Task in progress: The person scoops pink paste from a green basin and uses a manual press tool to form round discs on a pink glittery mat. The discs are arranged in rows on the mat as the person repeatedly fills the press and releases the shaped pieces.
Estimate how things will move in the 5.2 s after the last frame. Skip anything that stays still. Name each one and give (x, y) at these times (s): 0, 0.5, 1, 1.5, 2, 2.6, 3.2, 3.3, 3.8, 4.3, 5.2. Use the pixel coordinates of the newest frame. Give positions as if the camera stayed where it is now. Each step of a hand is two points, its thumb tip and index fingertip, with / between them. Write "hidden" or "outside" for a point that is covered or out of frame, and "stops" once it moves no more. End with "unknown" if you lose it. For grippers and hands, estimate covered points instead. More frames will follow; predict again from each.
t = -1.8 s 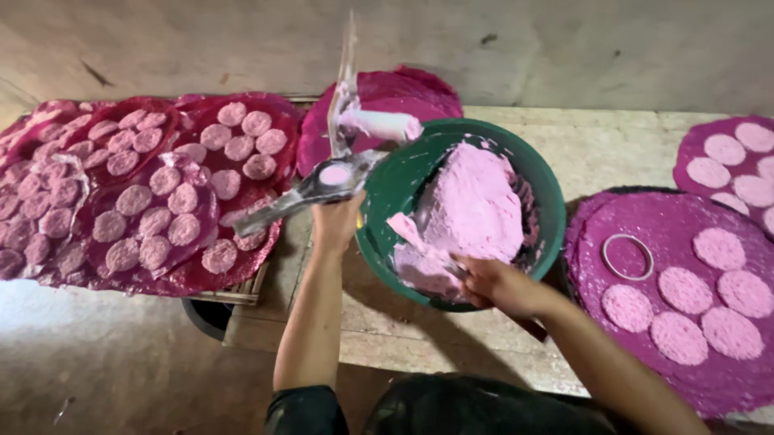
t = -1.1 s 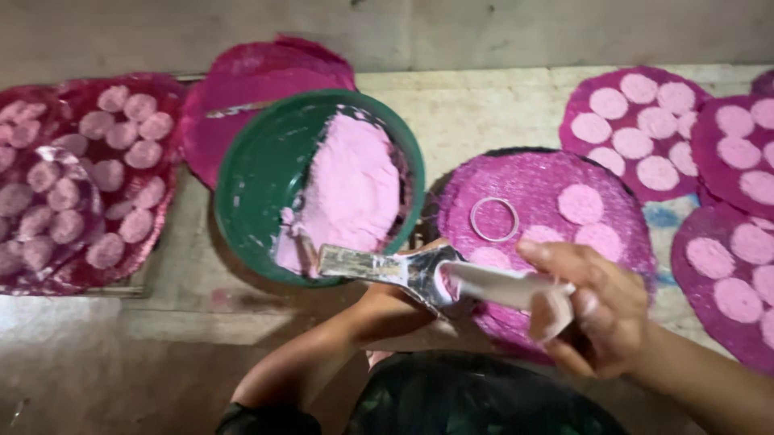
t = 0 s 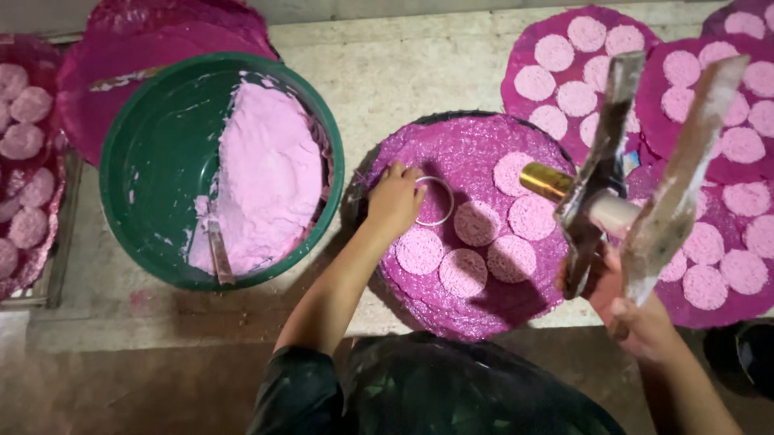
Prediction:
metal press body with brass barrel: (589, 208) (451, 256) (418, 200) (433, 199) (436, 205) (429, 184) (582, 187) (610, 193) (639, 207) (486, 174) (463, 163)
wooden-handled white press plunger: (663, 217) (495, 239) (443, 183) (454, 180) (457, 189) (454, 171) (628, 196) (661, 204) (688, 217) (514, 156) (480, 143)
white ring mold: (431, 201) (432, 214) (432, 214) (432, 214) (432, 214) (432, 214) (446, 203) (447, 196) (475, 169) (470, 169) (461, 170)
left hand: (423, 189)/(417, 176) (366, 153)/(433, 130) (338, 137)/(351, 137) (361, 137)/(373, 135) (365, 140)/(378, 140) (360, 109)/(379, 109) (452, 238)/(440, 166) (458, 216)/(435, 156) (480, 180)/(476, 128) (430, 82)/(441, 94) (401, 89)/(406, 104)
right hand: (619, 313)/(587, 251) (548, 263)/(511, 288) (476, 189)/(493, 237) (481, 188)/(499, 218) (484, 192)/(495, 235) (487, 184)/(484, 186) (639, 249)/(575, 216) (669, 258)/(598, 215) (700, 282)/(630, 246) (542, 165)/(541, 207) (506, 153)/(517, 161)

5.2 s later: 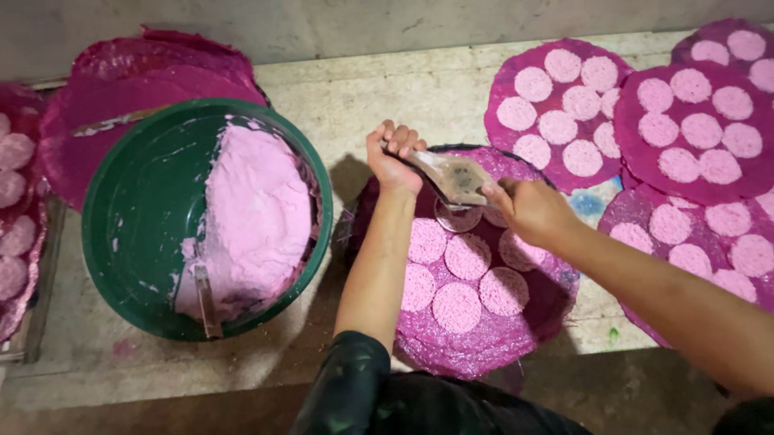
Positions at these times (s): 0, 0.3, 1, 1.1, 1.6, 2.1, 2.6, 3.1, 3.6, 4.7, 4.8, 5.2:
metal press body with brass barrel: (445, 197) (459, 204) outside outside outside outside (18, 290) (3, 280) (39, 295) (55, 260) (70, 253) (95, 277)
wooden-handled white press plunger: (461, 178) (475, 186) outside outside outside outside outside outside (56, 212) (1, 170) (29, 170) (110, 198)
long wooden spatula: (207, 300) (207, 300) (207, 300) (207, 300) (207, 300) (176, 273) (206, 234) (191, 286) (143, 248) (184, 257) (196, 266) (169, 248)
left hand: (380, 127)/(386, 141) (395, 138)/(399, 151) outside/(405, 425) outside outside/(65, 416) (15, 289)/outside (42, 262)/outside (30, 253)/outside (89, 281)/(36, 231) (78, 248)/(34, 208) (84, 245)/(46, 203) (93, 250)/(56, 200)
right hand: (486, 188)/(499, 194) (502, 187)/(517, 213) outside/(417, 429) outside outside (174, 292)/(187, 271) (204, 246)/(205, 231) (196, 306)/(171, 288) (119, 268)/(112, 249) (172, 277)/(164, 252) (186, 287)/(183, 260) (133, 271)/(173, 267)

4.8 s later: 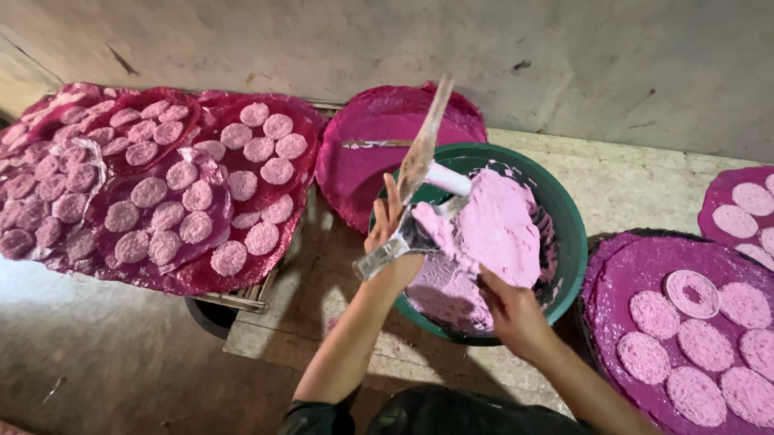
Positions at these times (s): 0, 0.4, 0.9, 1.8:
metal press body with brass barrel: (414, 236) (429, 260) (417, 255) (403, 230)
wooden-handled white press plunger: (423, 167) (473, 202) (451, 215) (421, 175)
long wooden spatula: (481, 278) (511, 254) (527, 268) (474, 288)
left hand: (425, 233)/(419, 193) (435, 239)/(430, 193) (435, 270)/(438, 238) (422, 234)/(413, 200)
right hand: (488, 293)/(485, 269) (509, 263)/(522, 271) (560, 281)/(530, 252) (480, 297)/(479, 280)

